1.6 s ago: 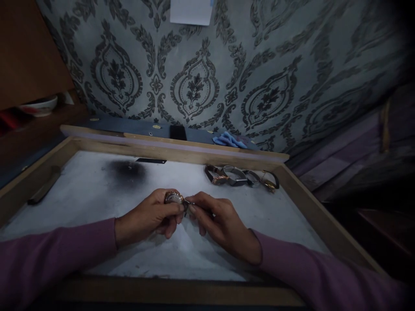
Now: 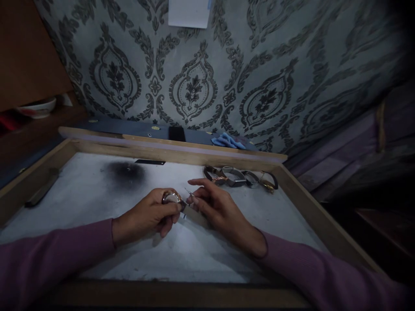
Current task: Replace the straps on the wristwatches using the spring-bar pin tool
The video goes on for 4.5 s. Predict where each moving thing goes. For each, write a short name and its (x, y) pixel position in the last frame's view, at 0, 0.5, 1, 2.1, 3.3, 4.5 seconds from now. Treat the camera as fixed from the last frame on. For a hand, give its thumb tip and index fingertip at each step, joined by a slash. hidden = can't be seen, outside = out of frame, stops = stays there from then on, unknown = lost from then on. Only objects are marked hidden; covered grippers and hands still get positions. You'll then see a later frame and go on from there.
small silver spring-bar pin: (189, 194) (193, 194) (189, 199) (187, 203) stops
right hand: (192, 198)/(187, 187) (194, 198)/(198, 204) (194, 204)/(193, 210) (192, 207)/(186, 210) stops

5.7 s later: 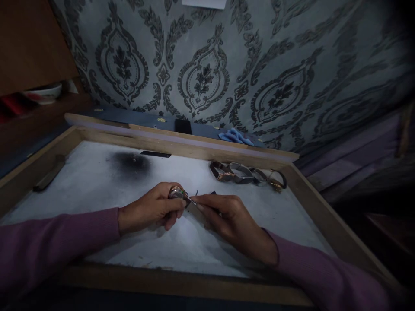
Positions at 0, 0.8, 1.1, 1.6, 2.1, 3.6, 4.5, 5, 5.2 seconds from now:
round wristwatch with tan strap: (178, 194) (179, 194) (178, 193) (178, 194) (178, 193) (178, 192) (176, 188) (175, 184) (172, 176)
small silver spring-bar pin: (191, 201) (193, 202) (192, 202) (192, 202) (192, 202) (193, 202) (198, 193) (205, 186) (204, 187)
left hand: (190, 204)/(183, 209) (191, 204)/(186, 205) (191, 204)/(187, 204) (190, 204)/(187, 202) (189, 204)/(185, 202) (191, 202)/(184, 203) (190, 198)/(183, 198) (193, 195)/(183, 194) (190, 184)/(180, 188)
right hand: (198, 205)/(185, 207) (198, 206)/(188, 212) (198, 206)/(186, 210) (197, 206)/(184, 208) (197, 205)/(184, 205) (198, 205)/(184, 204) (204, 192)/(202, 199) (209, 186)/(208, 194) (208, 188)/(205, 195)

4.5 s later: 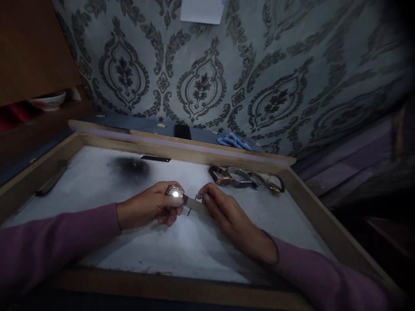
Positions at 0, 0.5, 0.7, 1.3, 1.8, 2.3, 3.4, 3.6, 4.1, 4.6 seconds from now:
round wristwatch with tan strap: (175, 193) (176, 189) (173, 181) (169, 166) (171, 183) (172, 193) (143, 183) stops
short leather strap with buckle: hidden hidden hidden hidden (223, 213) (223, 213) (223, 213) (223, 213) (221, 207) (218, 203)
small silver spring-bar pin: (196, 197) (204, 190) (202, 192) hidden hidden hidden hidden hidden hidden hidden
left hand: (189, 202)/(181, 202) (191, 199)/(182, 199) (189, 188)/(179, 193) (186, 176)/(177, 176) (182, 210)/(176, 197) (175, 215)/(173, 198) (213, 199)/(212, 194) (216, 200)/(212, 196) (209, 199)/(209, 196) (212, 201)/(212, 198)
right hand: (203, 196)/(201, 204) (207, 190)/(206, 198) (206, 192)/(203, 199) (219, 181)/(211, 177) (244, 188)/(240, 169) (238, 181)/(239, 170) (232, 198)/(223, 192) (234, 200)/(224, 185) (230, 204)/(221, 199) (218, 210)/(218, 207)

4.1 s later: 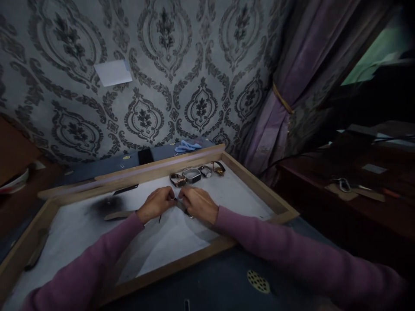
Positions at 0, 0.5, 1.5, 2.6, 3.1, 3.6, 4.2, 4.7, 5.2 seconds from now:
short leather strap with buckle: (181, 205) (177, 203) (169, 212) (167, 215) stops
small silver spring-bar pin: hidden hidden (162, 199) (158, 206) stops
left hand: (173, 202)/(174, 200) (173, 204)/(173, 201) (159, 209)/(158, 210) stops
right hand: (185, 199)/(180, 199) (181, 208)/(180, 206) (160, 201)/(163, 204) (157, 206)/(162, 211) (155, 206)/(161, 212) stops

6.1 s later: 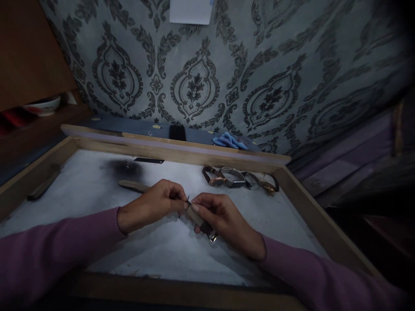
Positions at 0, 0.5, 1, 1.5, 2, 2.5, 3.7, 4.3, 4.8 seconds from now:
round wristwatch with tan strap: (135, 186) (135, 186) (135, 186) (168, 199) (170, 213) (171, 217) (174, 205) stops
left hand: (191, 207)/(186, 208) (191, 209)/(186, 209) (189, 194)/(184, 199) (168, 200)/(165, 196) (169, 216)/(164, 206) (167, 223)/(167, 213) (173, 213)/(171, 217) stops

